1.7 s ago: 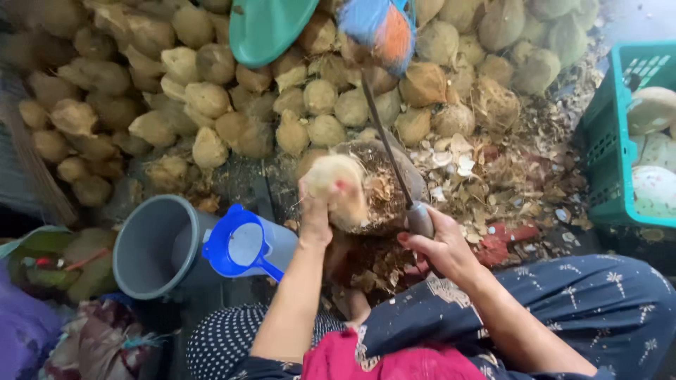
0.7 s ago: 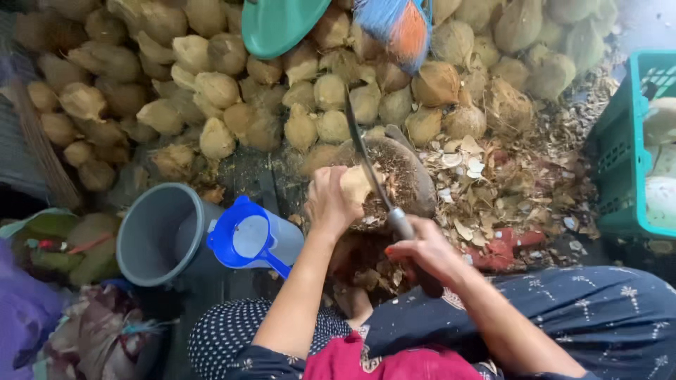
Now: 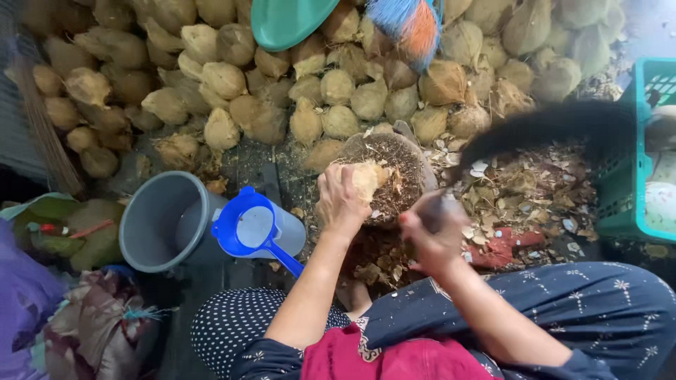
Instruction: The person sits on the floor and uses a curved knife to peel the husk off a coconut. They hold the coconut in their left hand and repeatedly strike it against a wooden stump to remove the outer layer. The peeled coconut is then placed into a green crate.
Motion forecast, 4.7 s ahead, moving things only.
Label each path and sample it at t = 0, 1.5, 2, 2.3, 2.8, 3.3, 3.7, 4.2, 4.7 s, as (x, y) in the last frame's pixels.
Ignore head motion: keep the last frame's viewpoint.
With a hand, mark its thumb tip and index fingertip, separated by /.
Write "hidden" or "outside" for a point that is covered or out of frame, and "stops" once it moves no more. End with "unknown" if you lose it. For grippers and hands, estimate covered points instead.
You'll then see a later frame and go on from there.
pale husked coconut: (356, 184) (340, 183) (339, 188) (340, 181) (347, 187) (351, 195) (350, 189) (350, 190) (356, 188)
curved knife: (481, 148) (468, 133) (377, 201) (440, 137) (421, 180) (386, 213) (470, 153) (439, 186) (393, 226)
left hand: (362, 207)/(351, 173) (332, 204)/(330, 164) (355, 211)/(327, 163) (341, 204)/(335, 170) (358, 216)/(335, 160) (351, 221)/(347, 173) (355, 219)/(342, 168) (365, 223)/(334, 172) (380, 216)/(335, 181)
right hand: (399, 225)/(408, 223) (397, 216)/(404, 214) (380, 246)/(384, 240) (389, 219)/(394, 220) (389, 226)/(394, 231) (386, 238)/(392, 236) (386, 235)/(394, 246) (383, 241)/(392, 241) (383, 253)/(392, 251)

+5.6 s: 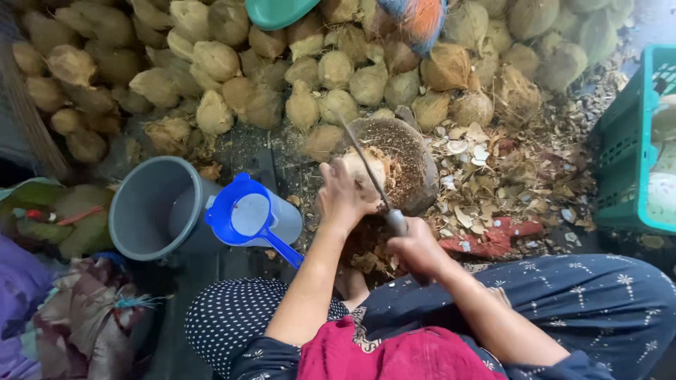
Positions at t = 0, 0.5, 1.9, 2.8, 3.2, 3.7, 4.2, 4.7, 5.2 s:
pale husked coconut: (360, 175) (354, 174) (354, 179) (345, 187) (355, 179) (352, 179) (355, 174) (352, 177) (358, 172)
curved knife: (380, 195) (396, 164) (404, 159) (380, 198) (387, 185) (353, 183) (383, 161) (394, 192) (391, 181)
left hand: (375, 212)/(340, 161) (378, 204)/(339, 157) (364, 216)/(343, 158) (361, 207)/(345, 163) (367, 211)/(340, 156) (364, 209)/(339, 163) (362, 212)/(340, 156) (372, 199)/(342, 157) (367, 194)/(349, 155)
right hand: (387, 247)/(396, 239) (391, 229)/(403, 220) (394, 229)/(402, 228) (380, 246)/(384, 242) (389, 246)/(396, 239) (377, 252)/(385, 238) (383, 240)/(393, 235) (397, 234)/(402, 230) (391, 237)/(396, 227)

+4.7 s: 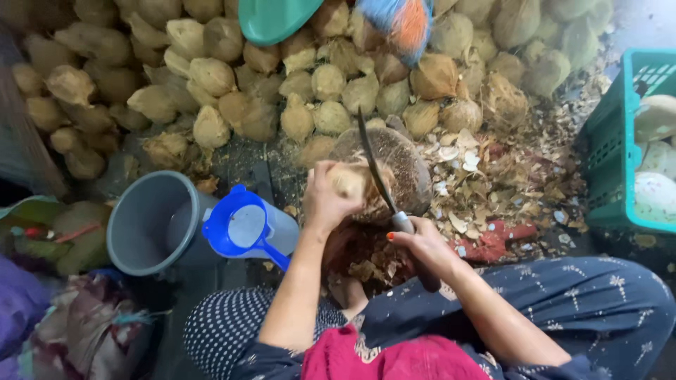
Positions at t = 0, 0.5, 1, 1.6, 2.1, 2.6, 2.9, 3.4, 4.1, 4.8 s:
curved knife: (387, 198) (383, 188) (389, 171) (451, 132) (400, 166) (387, 170) (378, 193) (378, 202) (387, 194) (378, 206)
left hand: (366, 206)/(335, 165) (360, 201)/(341, 164) (367, 202)/(345, 160) (364, 208)/(349, 164) (372, 203)/(347, 164) (362, 204)/(332, 152) (364, 204)/(334, 154) (364, 205)/(332, 156) (369, 206)/(335, 163) (363, 203)/(336, 168)
right hand: (391, 239)/(395, 236) (384, 242)/(389, 233) (386, 239)/(395, 241) (392, 217)/(401, 222) (394, 226)/(400, 214) (387, 237)/(391, 229) (375, 245)/(383, 239) (377, 249)/(381, 240) (386, 242)/(390, 232) (383, 254)/(386, 248)

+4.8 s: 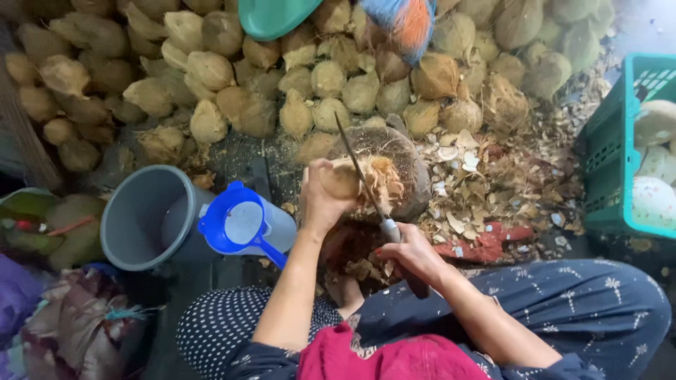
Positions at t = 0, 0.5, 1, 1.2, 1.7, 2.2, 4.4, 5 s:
pale husked coconut: (338, 182) (341, 175) (338, 179) (338, 178) (339, 186) (336, 182) (260, 176) (297, 169)
curved knife: (375, 204) (369, 189) (377, 200) (377, 203) (368, 193) (373, 204) (394, 160) (392, 143)
clump of loose husk fibres: (382, 179) (382, 179) (382, 179) (382, 179) (382, 179) (382, 179) (269, 94) hidden
left hand: (360, 201)/(332, 166) (360, 197)/(336, 156) (362, 193)/(325, 157) (363, 202)/(325, 160) (358, 208)/(329, 164) (358, 206)/(325, 163) (263, 174)/(253, 174) (306, 155)/(278, 166)
right hand: (378, 252)/(382, 246) (371, 245)/(374, 238) (373, 242)/(378, 241) (376, 243)/(383, 237) (366, 251)/(373, 239) (371, 248)/(376, 244) (367, 85)/(375, 83) (411, 193)/(421, 154)

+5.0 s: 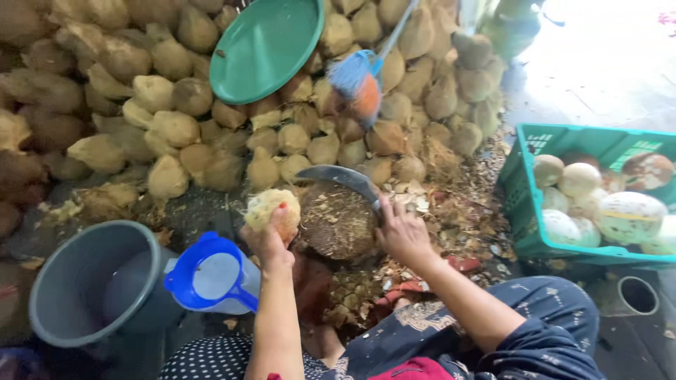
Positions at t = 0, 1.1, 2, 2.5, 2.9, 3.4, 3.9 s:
pale husked coconut: (272, 215) (324, 220) stops
curved knife: (359, 188) (361, 238) (356, 230) (353, 230) (351, 224) (350, 231) (359, 238)
left hand: (283, 201)/(252, 215) (344, 246)/(317, 201) (335, 243)/(321, 198) (337, 240)/(319, 199) stops
right hand: (377, 231)/(382, 198) (368, 290)/(371, 278) (365, 276)/(370, 274) (363, 283)/(367, 275) (356, 280)/(364, 272) (356, 282)/(362, 278) (358, 273)/(368, 266)

